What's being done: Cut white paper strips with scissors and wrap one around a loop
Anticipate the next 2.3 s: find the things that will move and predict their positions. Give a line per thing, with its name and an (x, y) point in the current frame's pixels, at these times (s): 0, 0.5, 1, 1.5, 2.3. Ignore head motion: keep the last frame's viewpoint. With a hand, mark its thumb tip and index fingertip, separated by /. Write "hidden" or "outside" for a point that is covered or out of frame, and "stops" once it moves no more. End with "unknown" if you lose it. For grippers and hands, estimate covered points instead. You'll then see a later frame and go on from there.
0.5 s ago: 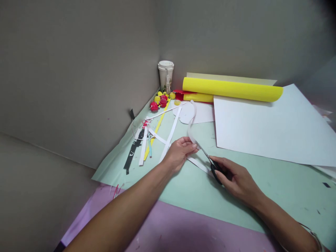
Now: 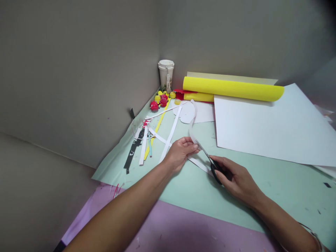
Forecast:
black-handled scissors: (212, 165) (217, 154) (216, 150) (210, 163) (214, 159)
white paper strip with red back: (191, 131) (196, 132) (207, 141) (200, 148) (193, 148)
left hand: (200, 147)/(196, 142) (203, 147)/(198, 149) (212, 161)/(206, 161) (205, 153)/(204, 151) (189, 139)/(191, 137)
right hand: (216, 171)/(209, 158) (220, 163)/(216, 149) (211, 164)/(215, 145) (210, 175)/(206, 154) (217, 175)/(208, 160)

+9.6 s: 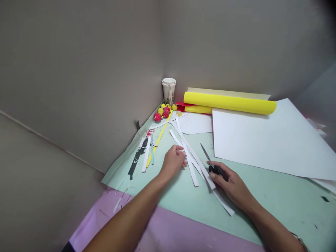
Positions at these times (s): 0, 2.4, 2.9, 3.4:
black-handled scissors: (212, 165) (238, 136) stops
left hand: (186, 153)/(184, 151) (190, 157)/(184, 164) stops

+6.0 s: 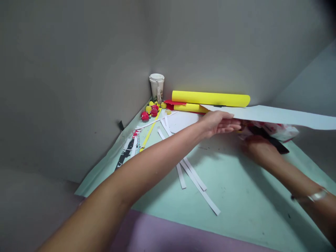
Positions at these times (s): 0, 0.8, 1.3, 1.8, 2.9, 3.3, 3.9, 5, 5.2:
thin tape ring: hidden (196, 165) (188, 160) (190, 161) (189, 156) (190, 155) (191, 156) (190, 174) (189, 175)
large white paper sheet: (265, 115) (249, 135) stops
left hand: (234, 118)/(238, 120) (188, 153)/(193, 160) (178, 153)/(182, 156) (180, 157)/(183, 156) (180, 155)/(182, 155) (183, 159)/(185, 155) (186, 163)/(187, 157) (185, 167)/(186, 167) (186, 170)/(188, 170)
right hand: (240, 149)/(241, 153) (210, 154)/(205, 155) (201, 159)/(196, 156) (202, 159)/(198, 156) (202, 159)/(195, 157) (200, 160)/(195, 163) (196, 163)/(192, 159) (198, 169)/(197, 169) (196, 172)/(195, 172)

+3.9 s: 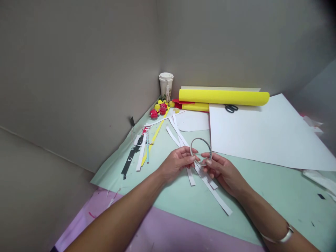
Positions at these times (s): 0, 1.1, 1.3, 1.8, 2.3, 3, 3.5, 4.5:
thin tape ring: (201, 152) (200, 169) (200, 171) (198, 166) (200, 169) (196, 168) (197, 169) (224, 147)
left hand: (197, 158)/(197, 153) (196, 162)/(197, 162) (197, 164)/(198, 165) (190, 160)/(192, 159) (192, 162)/(193, 163) (192, 163)/(193, 163) (193, 165)/(192, 165) (189, 162)/(195, 158)
right hand: (206, 160)/(202, 156) (209, 164)/(207, 165) (207, 167)/(205, 168) (208, 168)/(203, 169) (208, 168)/(206, 172) (206, 164)/(202, 168) (206, 166)/(201, 169) (232, 147)/(232, 142)

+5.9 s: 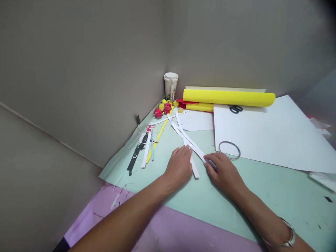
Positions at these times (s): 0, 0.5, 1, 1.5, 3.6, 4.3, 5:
white paper strip with red back: (196, 148) (194, 142) (197, 144) (212, 147) stops
white paper strip with red back: (190, 155) (189, 140) (131, 111) (181, 119) (165, 154) (162, 153) (164, 149)
white paper strip: (198, 154) (202, 159) (203, 156) (214, 166) (281, 183) (277, 186) (272, 192)
left hand: (188, 162)/(193, 150) (195, 155)/(203, 147) (117, 100)/(112, 64) (194, 137)/(212, 122) (201, 175)/(202, 171) (196, 168)/(197, 171) (196, 168)/(198, 171)
right hand: (208, 164)/(204, 159) (207, 164)/(206, 158) (208, 162)/(210, 161) (217, 155)/(216, 152) (225, 183)/(236, 193) (219, 177)/(212, 174) (215, 176)/(206, 171)

